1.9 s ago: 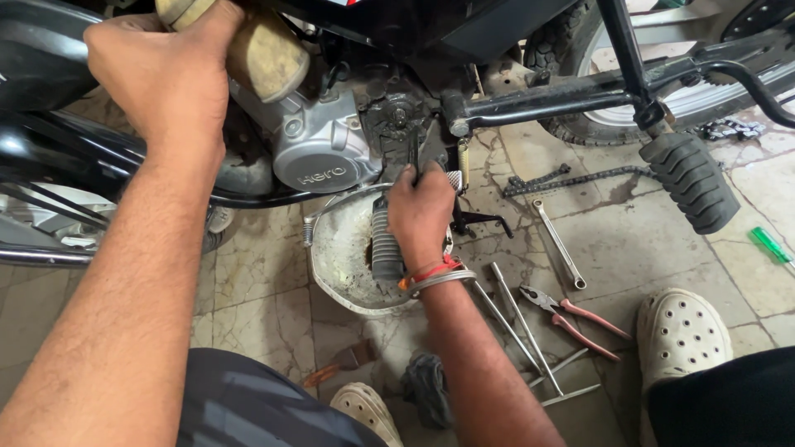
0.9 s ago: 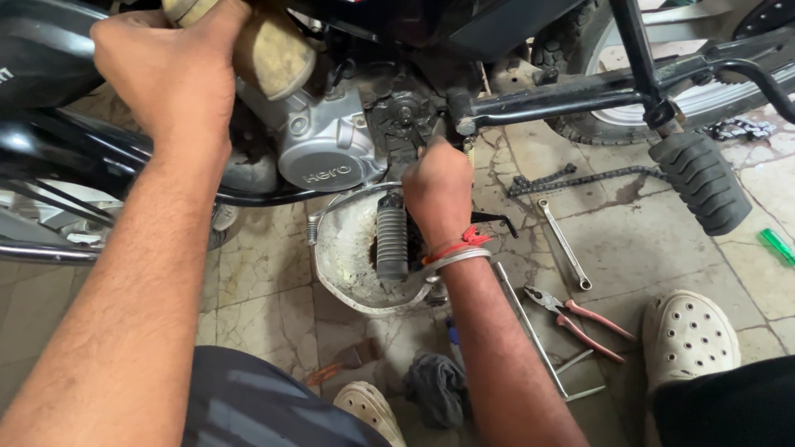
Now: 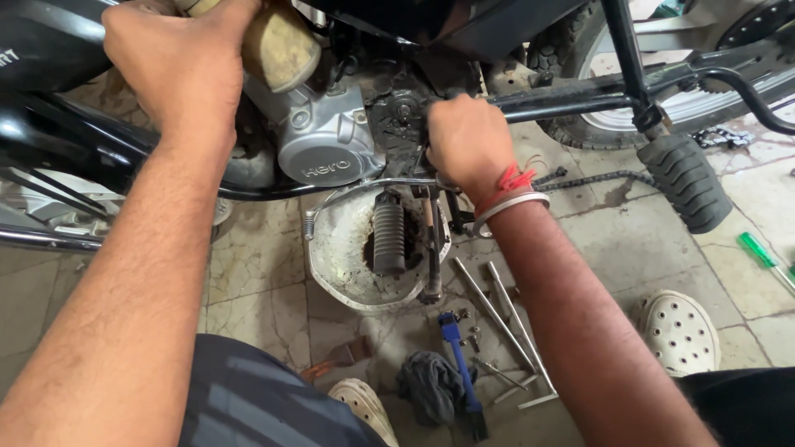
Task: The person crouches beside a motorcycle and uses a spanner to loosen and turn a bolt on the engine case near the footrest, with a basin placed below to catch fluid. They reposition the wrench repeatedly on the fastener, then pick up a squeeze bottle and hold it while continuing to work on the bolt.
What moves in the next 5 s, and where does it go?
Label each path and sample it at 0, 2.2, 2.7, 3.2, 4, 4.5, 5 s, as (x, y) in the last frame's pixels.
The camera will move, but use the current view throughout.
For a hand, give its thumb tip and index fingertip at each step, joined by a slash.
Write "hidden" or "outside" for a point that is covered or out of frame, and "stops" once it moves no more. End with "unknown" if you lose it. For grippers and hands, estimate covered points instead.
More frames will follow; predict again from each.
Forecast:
flat dark metal scraper blade: hidden (483, 221) (471, 226) (490, 223) (424, 155) (414, 144) (422, 155)
right hand: (445, 138)/(445, 137) (497, 224)/(498, 230) (477, 230)/(470, 222) (510, 229)/(506, 211) (434, 190)/(434, 165) (422, 187)/(418, 170) (423, 173)/(425, 171)

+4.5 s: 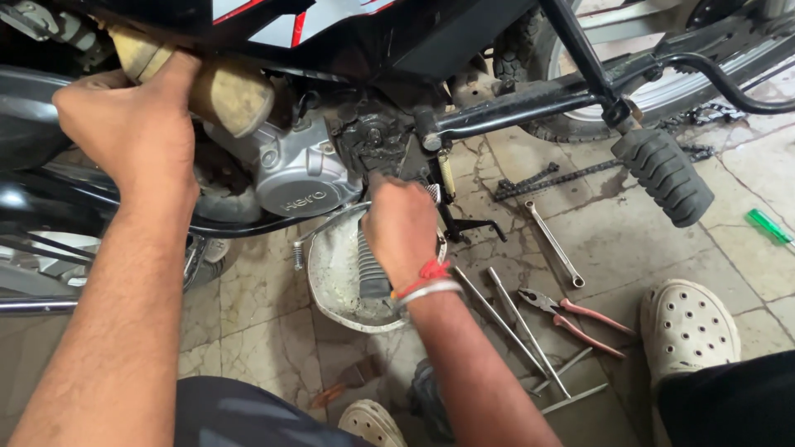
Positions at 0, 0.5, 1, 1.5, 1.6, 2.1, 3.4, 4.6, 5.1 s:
flat dark metal scraper blade: (370, 171) (380, 181) (380, 180) (380, 173) (378, 174) (375, 172) (369, 169) (447, 252) (466, 254)
right hand: (384, 212)/(377, 197) (382, 199)/(385, 197) (385, 192)/(400, 175) (397, 205)/(397, 194) (396, 202)/(395, 193) (380, 192)/(392, 190) (378, 185)/(387, 187) (450, 271)/(454, 253) (479, 272)/(471, 254)

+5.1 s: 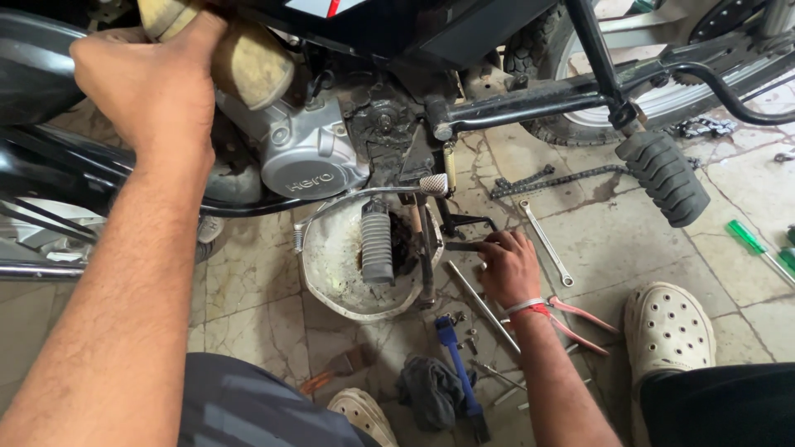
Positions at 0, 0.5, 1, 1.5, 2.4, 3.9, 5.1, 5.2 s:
flat dark metal scraper blade: (470, 247) (520, 185) (394, 171) (391, 159) (377, 162) (382, 166) (369, 158) (369, 156)
left hand: (217, 10)/(192, 46) (220, 9)/(195, 58) (206, 6)/(186, 31) (214, 10)/(194, 38) (215, 6)/(193, 40) (214, 10)/(196, 28) stops
right hand: (481, 266)/(475, 248) (539, 201)/(537, 204) (394, 187)/(398, 195) (389, 180)/(392, 178) (384, 189)/(391, 157) (395, 177)/(394, 176) (381, 168)/(373, 172) (382, 170)/(376, 167)

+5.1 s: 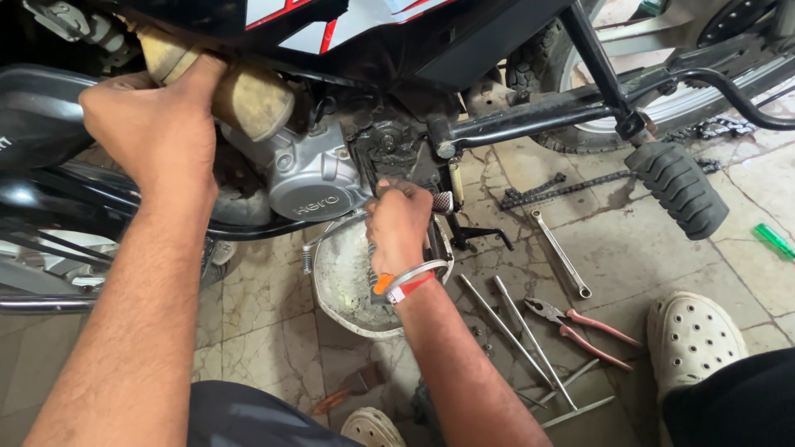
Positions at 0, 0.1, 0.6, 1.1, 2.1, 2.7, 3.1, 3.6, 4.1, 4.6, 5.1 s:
flat dark metal scraper blade: (371, 176) (371, 174) (376, 171) (377, 167) (381, 158) (377, 163) (384, 155) (410, 150) (393, 153) (392, 151) (420, 159)
left hand: (218, 45)/(199, 65) (219, 46)/(200, 66) (222, 50)/(204, 67) (226, 50)/(207, 68) (222, 40)/(200, 65) (219, 45)/(200, 73) (217, 44)/(196, 75) (216, 49)/(197, 76) (221, 46)/(200, 81) (224, 49)/(203, 74) (219, 47)/(198, 72)
right hand: (383, 185)/(376, 189) (385, 188)/(379, 184) (390, 185)/(384, 177) (388, 181)/(385, 178) (384, 185)/(397, 155) (380, 190)/(387, 154) (391, 172)/(394, 159) (414, 164)/(421, 148) (403, 168)/(407, 156) (402, 169)/(397, 162) (431, 184)/(427, 181)

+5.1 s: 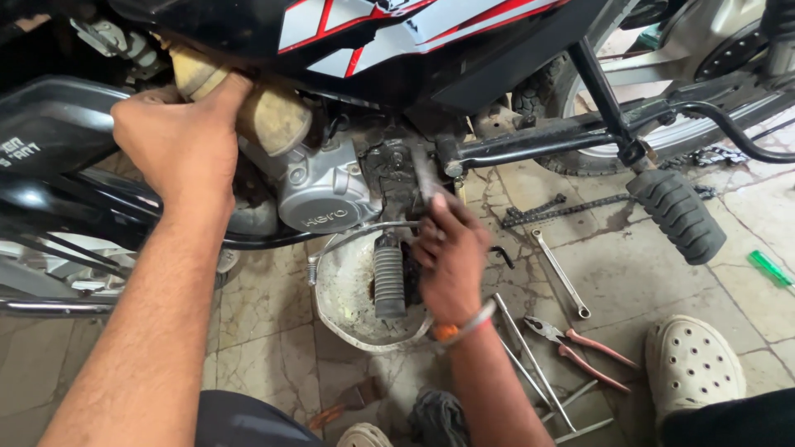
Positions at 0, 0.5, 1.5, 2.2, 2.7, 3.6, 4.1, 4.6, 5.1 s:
flat dark metal scraper blade: (426, 176) (472, 277) (519, 265) (400, 213) (394, 210) (387, 191) (389, 193) (391, 188) (388, 181)
right hand: (437, 201)/(433, 198) (477, 286)/(477, 275) (510, 276)/(508, 264) (415, 222)/(411, 212) (408, 221)/(408, 211) (393, 195)/(402, 201) (399, 216)/(400, 186) (399, 216)/(401, 180) (397, 198)/(400, 181)

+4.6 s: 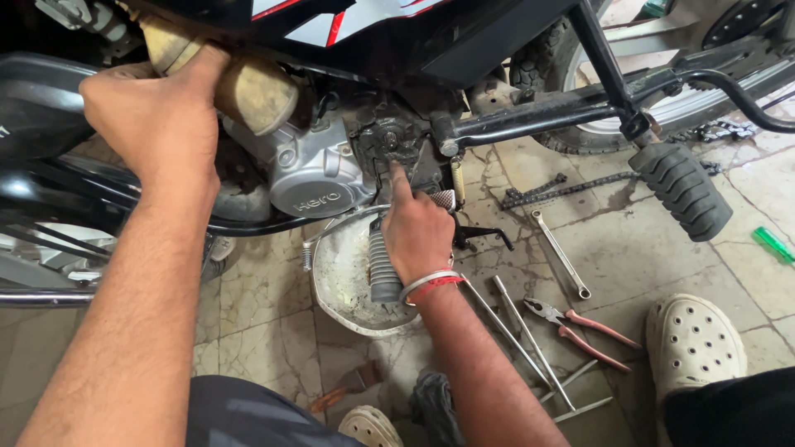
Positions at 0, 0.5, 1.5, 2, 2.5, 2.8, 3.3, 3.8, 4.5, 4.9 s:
flat dark metal scraper blade: (385, 173) (382, 166) (385, 154) (386, 160) (391, 167) (390, 161) (453, 187) (470, 253) (481, 262) (528, 214)
left hand: (220, 42)/(202, 71) (220, 41)/(202, 60) (227, 43)/(204, 67) (229, 42)/(197, 58) (227, 43)/(192, 60) (232, 44)/(203, 59) (229, 43)/(203, 64) (228, 44)/(174, 39) (218, 42)/(183, 67) (218, 46)/(192, 76)
right hand: (394, 202)/(396, 164) (391, 183)/(395, 166) (404, 160)/(395, 140) (408, 161)/(399, 147) (408, 167)/(397, 162) (411, 162)/(400, 154) (477, 204)/(466, 186) (475, 261)/(470, 247) (493, 275)/(483, 261) (529, 207)/(530, 194)

